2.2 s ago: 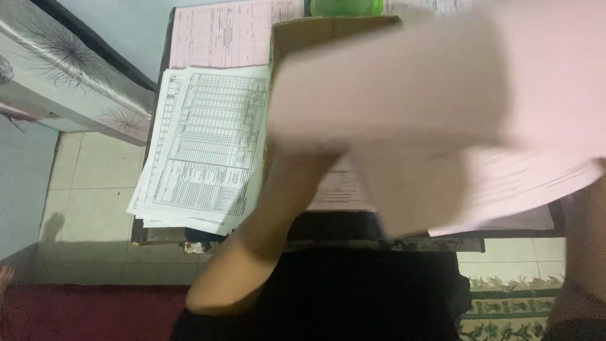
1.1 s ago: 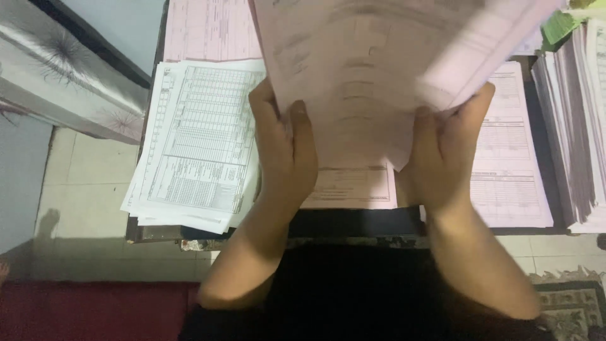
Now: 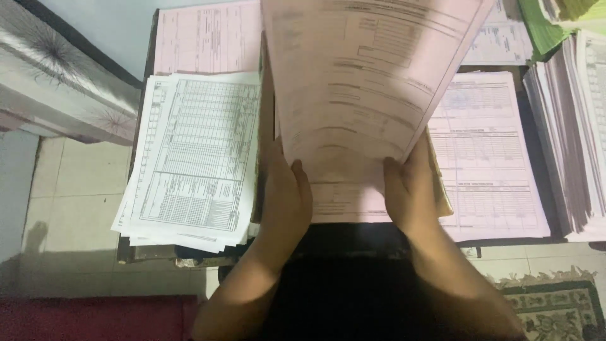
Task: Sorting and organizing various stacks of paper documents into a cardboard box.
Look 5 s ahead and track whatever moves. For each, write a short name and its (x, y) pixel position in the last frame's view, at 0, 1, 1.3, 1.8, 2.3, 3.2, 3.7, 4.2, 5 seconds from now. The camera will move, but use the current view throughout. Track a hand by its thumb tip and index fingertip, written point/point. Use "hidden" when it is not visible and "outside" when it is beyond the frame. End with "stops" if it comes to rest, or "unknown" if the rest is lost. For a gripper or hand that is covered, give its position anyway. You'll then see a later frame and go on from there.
bundle of pink printed forms: (365, 85) (334, 152) (333, 139) (338, 140) stops
bundle of pale pink forms with three tables: (483, 154) (483, 154) (483, 154) (483, 154) (483, 154) (478, 154) (483, 152) (537, 117) (388, 80)
left hand: (295, 170)/(278, 138) (260, 234)/(259, 222) (264, 222)/(250, 197) (274, 236)/(255, 179) (307, 230)/(286, 170) (288, 245)/(273, 187) (281, 240)/(273, 188) (282, 229)/(274, 186) (294, 135)/(282, 100)
right hand: (394, 159)/(411, 106) (339, 251)/(323, 199) (340, 226)/(329, 181) (424, 232)/(454, 187) (425, 231)/(422, 179) (511, 181)/(553, 153) (533, 163)/(544, 155) (599, 133)/(598, 142) (440, 139)/(460, 104)

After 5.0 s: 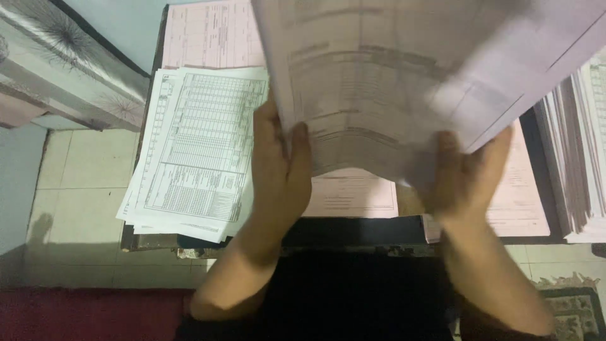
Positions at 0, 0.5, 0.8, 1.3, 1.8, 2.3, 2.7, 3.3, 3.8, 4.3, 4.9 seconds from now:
bundle of pale pink forms with three tables: (398, 76) (394, 87) (382, 73) (353, 153) (341, 155) (338, 133) (340, 129) (338, 128) (333, 125) stops
left hand: (303, 128)/(293, 93) (298, 144)/(287, 113) (297, 148)/(294, 129) (312, 174)/(307, 143) (275, 203)/(277, 168) (270, 217)/(266, 176) (306, 247)/(308, 250) (316, 216)/(326, 215) (320, 211)/(324, 214) (321, 206)/(320, 219) (322, 217)/(322, 219)
right hand: (447, 135)/(469, 100) (422, 144)/(443, 99) (405, 148)/(420, 107) (388, 171)/(388, 117) (346, 256)/(323, 201) (336, 232)/(327, 185) (376, 242)/(380, 244) (350, 215)/(349, 207) (345, 206)/(346, 198) (354, 198)/(345, 201) (339, 209)/(340, 201)

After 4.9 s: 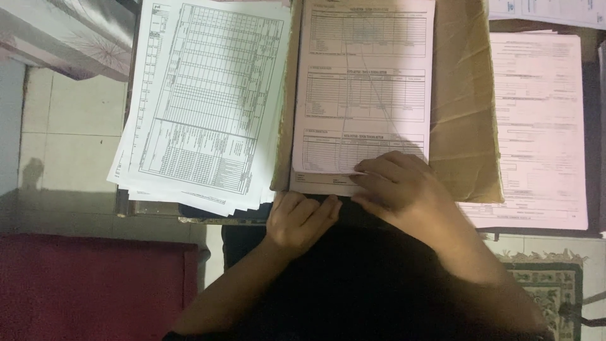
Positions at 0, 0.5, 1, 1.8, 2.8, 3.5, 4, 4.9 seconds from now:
form sheet with blue headers: hidden hidden hidden hidden hidden hidden (349, 173) (374, 259)
left hand: (334, 198)/(333, 201) (334, 198)/(334, 202) (336, 197)/(333, 201) (340, 193)/(337, 196) (344, 198)/(335, 197) (331, 186)/(339, 186) (332, 178)/(336, 186) (311, 322)/(318, 313)
right hand: (355, 192)/(357, 183) (357, 192)/(361, 186) (360, 183)/(361, 183) (370, 160)/(371, 166) (367, 160)/(367, 165) (364, 177)/(362, 173) (389, 145)/(395, 152) (390, 163)/(389, 144)

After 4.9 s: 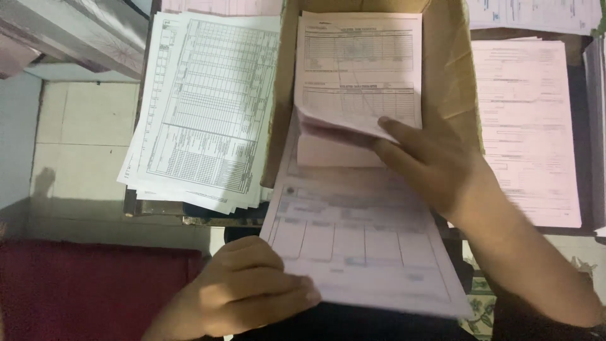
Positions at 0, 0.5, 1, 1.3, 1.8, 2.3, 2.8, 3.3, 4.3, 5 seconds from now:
bundle of pale pink forms with three tables: (359, 93) (376, 99) (361, 112) (377, 101) (411, 78) hidden hidden hidden hidden hidden
form sheet with blue headers: (360, 232) (202, 157) (291, 118) (438, 55) (358, 137) (368, 111) (368, 111) (361, 105) (363, 100) (363, 100)
receipt form sheet with black boxes: (341, 153) (354, 186) (368, 220) (368, 220) (368, 220) (368, 220) (368, 220) (363, 216) (397, 258) (392, 209)
left hand: (307, 304)/(314, 296) (78, 203)/(59, 191) unknown
right hand: (381, 156)/(380, 138) (383, 168)/(371, 144) (363, 245)/(358, 213) (367, 238)/(362, 213) (406, 269)/(407, 259) (507, 225)/(544, 186) (464, 207)/(473, 142) (382, 235)/(377, 222) (536, 275)/(558, 273) (503, 318)/(540, 309)

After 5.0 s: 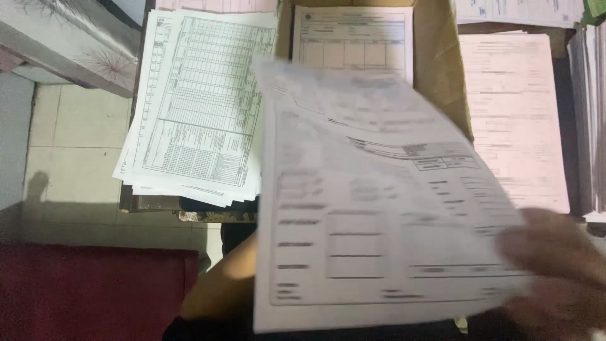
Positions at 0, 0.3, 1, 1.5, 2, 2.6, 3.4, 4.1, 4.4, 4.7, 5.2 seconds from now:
receipt form sheet with black boxes: (379, 194) (410, 105) (353, 92) (348, 93) stops
bundle of pink printed forms: (513, 121) (513, 121) (513, 121) (513, 121) (513, 121) (513, 121) (513, 121) (512, 109) stops
left hand: (337, 187)/(339, 166) (316, 155)/(315, 124) (341, 192)/(347, 176) (330, 190)/(333, 171) (328, 192)/(334, 174) (329, 192)/(337, 162) (338, 191)/(343, 162) stops
right hand: (487, 299)/(518, 283) (414, 255)/(418, 251) (388, 190)/(380, 175) (377, 192)/(373, 171) (367, 195)/(362, 172) (365, 197)/(358, 167) (471, 234)/(477, 192) (487, 223)/(485, 201) (488, 223)/(484, 204) (497, 208)/(498, 186) (502, 212)/(495, 200)

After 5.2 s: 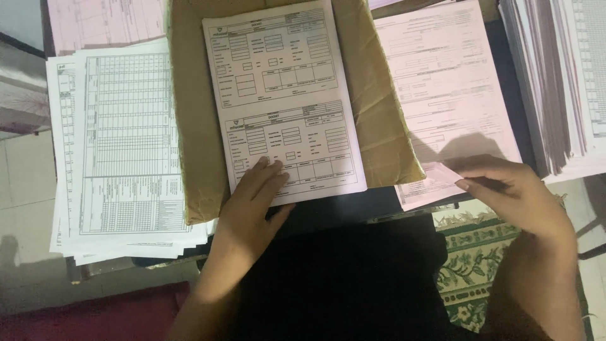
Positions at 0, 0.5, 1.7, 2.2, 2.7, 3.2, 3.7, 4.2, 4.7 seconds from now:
bundle of pink printed forms: (445, 98) (443, 99) (479, 84) (215, 53) (206, 57) (293, 43) (282, 108) (277, 125) (271, 112)
left hand: (291, 207)/(285, 177) (290, 207)/(285, 177) (404, 204)/(342, 137) (202, 110)/(201, 103) (154, 135)/(38, 109) (206, 131)/(157, 95) (227, 166)/(201, 111) (199, 226)/(187, 208) (213, 222)/(160, 180)
right hand: (466, 190)/(458, 177) (468, 189)/(457, 179) (449, 164)/(528, 89) outside (325, 54)/outside (351, 107)/(375, 58) (336, 129)/(351, 51) (311, 235)/(278, 180) (391, 221)/(415, 219)

